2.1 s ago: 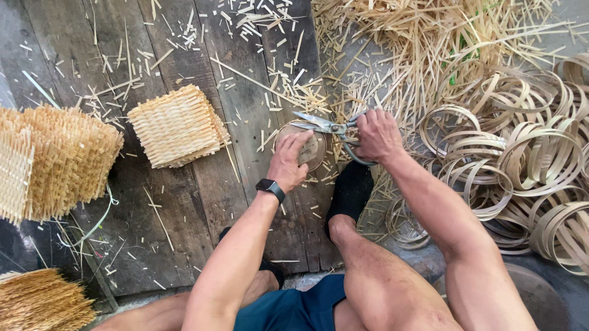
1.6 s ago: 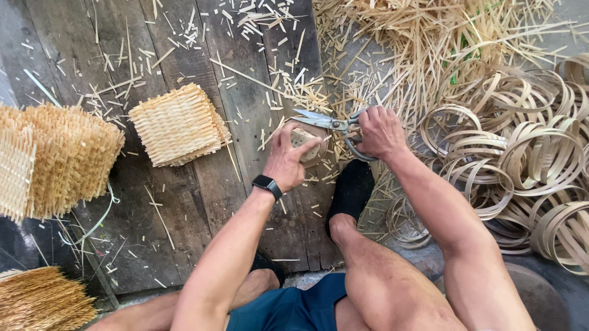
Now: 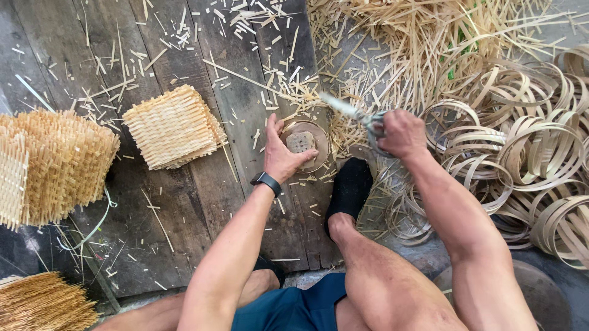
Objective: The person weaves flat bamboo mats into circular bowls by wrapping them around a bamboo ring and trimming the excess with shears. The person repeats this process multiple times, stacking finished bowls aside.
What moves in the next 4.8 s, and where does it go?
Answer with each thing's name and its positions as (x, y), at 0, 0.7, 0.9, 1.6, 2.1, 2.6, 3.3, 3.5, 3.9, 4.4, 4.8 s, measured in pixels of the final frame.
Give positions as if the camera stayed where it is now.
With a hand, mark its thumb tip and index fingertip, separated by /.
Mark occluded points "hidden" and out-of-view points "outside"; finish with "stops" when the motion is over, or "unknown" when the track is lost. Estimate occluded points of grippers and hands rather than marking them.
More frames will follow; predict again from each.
metal shears: (364, 120) (382, 102) stops
round wooden mold with handle: (304, 146) (310, 152) (311, 153) (297, 152) (297, 153) (305, 166) (326, 175) (327, 178) (311, 171) (290, 160) (288, 160)
small round woven bamboo bowl: (303, 147) (310, 153) (311, 154) (298, 155) (295, 154) (296, 154) (272, 136) outside outside stops
left hand: (314, 153)/(271, 115) (298, 125)/(294, 126) (297, 125)/(293, 128) (282, 160)/(290, 157) (283, 161)/(285, 154) (289, 148)/(292, 140) (247, 107)/(250, 116) (188, 51)/(204, 52) (296, 154)/(300, 164) (202, 156)/(182, 126) (182, 158)/(174, 136)
right hand: (381, 127)/(391, 122) (327, 135)/(330, 138) (329, 137)/(330, 142) (319, 154)/(321, 157) (317, 156)/(318, 160) (301, 164)/(310, 161) (332, 172)/(327, 173) (332, 178)/(326, 179) (329, 169)/(314, 164) (309, 160)/(305, 148) (309, 160)/(304, 154)

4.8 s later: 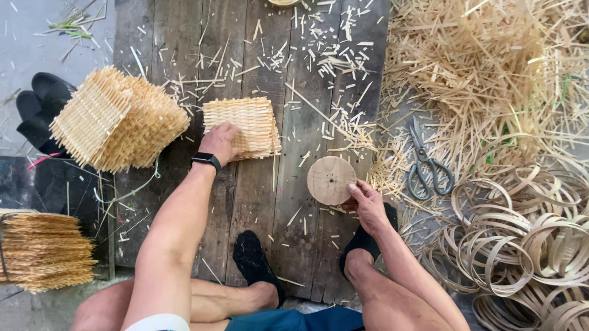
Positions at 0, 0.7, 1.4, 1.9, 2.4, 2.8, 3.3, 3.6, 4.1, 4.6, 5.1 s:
flat woven bamboo mat: (239, 127) (329, 180) stops
bamboo ring: hidden hidden hidden hidden hidden (503, 189) (525, 176) (429, 168) (376, 217) (361, 230) (356, 210)
left hand: (236, 151)/(237, 130) (324, 207)/(331, 198) (309, 177)/(303, 170) (308, 176)/(301, 166) (305, 173)/(291, 159) (289, 168)/(277, 157) (299, 158)/(290, 147) (392, 187)/(396, 173) (360, 181)/(369, 181) (337, 156)/(340, 196) (323, 161)/(340, 175)
right hand: (351, 186)/(345, 180) (360, 180)/(359, 177) (359, 179)/(364, 175) (356, 179)/(361, 177) (409, 174)/(416, 172) (502, 187)/(505, 180) (558, 162)/(559, 164) (411, 199)/(417, 194) (379, 196)/(383, 182) (358, 204)/(349, 190) (379, 180)/(372, 174)

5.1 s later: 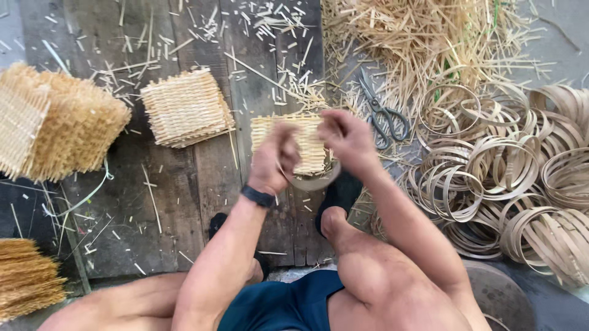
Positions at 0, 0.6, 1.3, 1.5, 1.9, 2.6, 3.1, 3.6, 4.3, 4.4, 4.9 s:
bamboo ring: (311, 161) (302, 186) (270, 163) (276, 173) (273, 154) (288, 143) (287, 142) (289, 145) stops
left hand: (270, 118)/(290, 129) (277, 147)/(273, 158) (237, 133)/(239, 152) (246, 139)/(245, 155) (232, 131)/(247, 137) (264, 141)/(260, 137) (264, 144)/(259, 136) (265, 147)/(260, 142) (289, 122)/(287, 113) (293, 119)/(293, 113) (291, 117)/(291, 116)
right hand: (327, 126)/(320, 122) (323, 146)/(338, 170) (302, 128)/(308, 149) (292, 135)/(309, 153) (302, 134)/(301, 143) (313, 137)/(316, 131) (312, 135)/(314, 132) (312, 134)/(316, 133) (299, 155)/(302, 163) (292, 164)/(292, 170) (295, 168)/(298, 162)

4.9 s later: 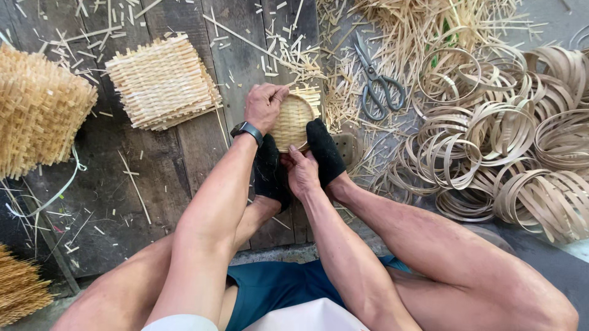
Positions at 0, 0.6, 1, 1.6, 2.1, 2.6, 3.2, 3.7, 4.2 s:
metal shears: (373, 77) (373, 77) (373, 77) (373, 77) (373, 77) (374, 87) (349, 114) (347, 108) (339, 110)
round wooden mold with handle: hidden hidden hidden hidden (281, 91) (289, 124) (294, 111) (301, 116) (303, 119)
flat woven bamboo mat: (292, 120) (293, 116) (290, 116) (287, 115) (297, 97) (285, 114) (290, 99) (295, 103) (298, 107)
bamboo ring: (289, 122) (291, 119) (288, 120) (286, 116) (293, 95) (286, 123) (291, 110) (296, 115) (300, 117)
left hand: (286, 91)/(285, 89) (285, 85)/(285, 85) (284, 89)/(281, 89) (279, 82)/(281, 86) (279, 109)/(280, 103) (299, 141)/(272, 108) (308, 129)/(280, 95) (309, 131)/(295, 100) (304, 139)/(306, 104)
right hand: (292, 147)/(294, 141) (289, 141)/(285, 149) (303, 124)/(305, 128) (312, 95)/(311, 99) (430, 72)/(441, 73) (378, 118)/(390, 101) (350, 131)/(366, 115) (356, 116)/(369, 106) (350, 121)/(365, 108)

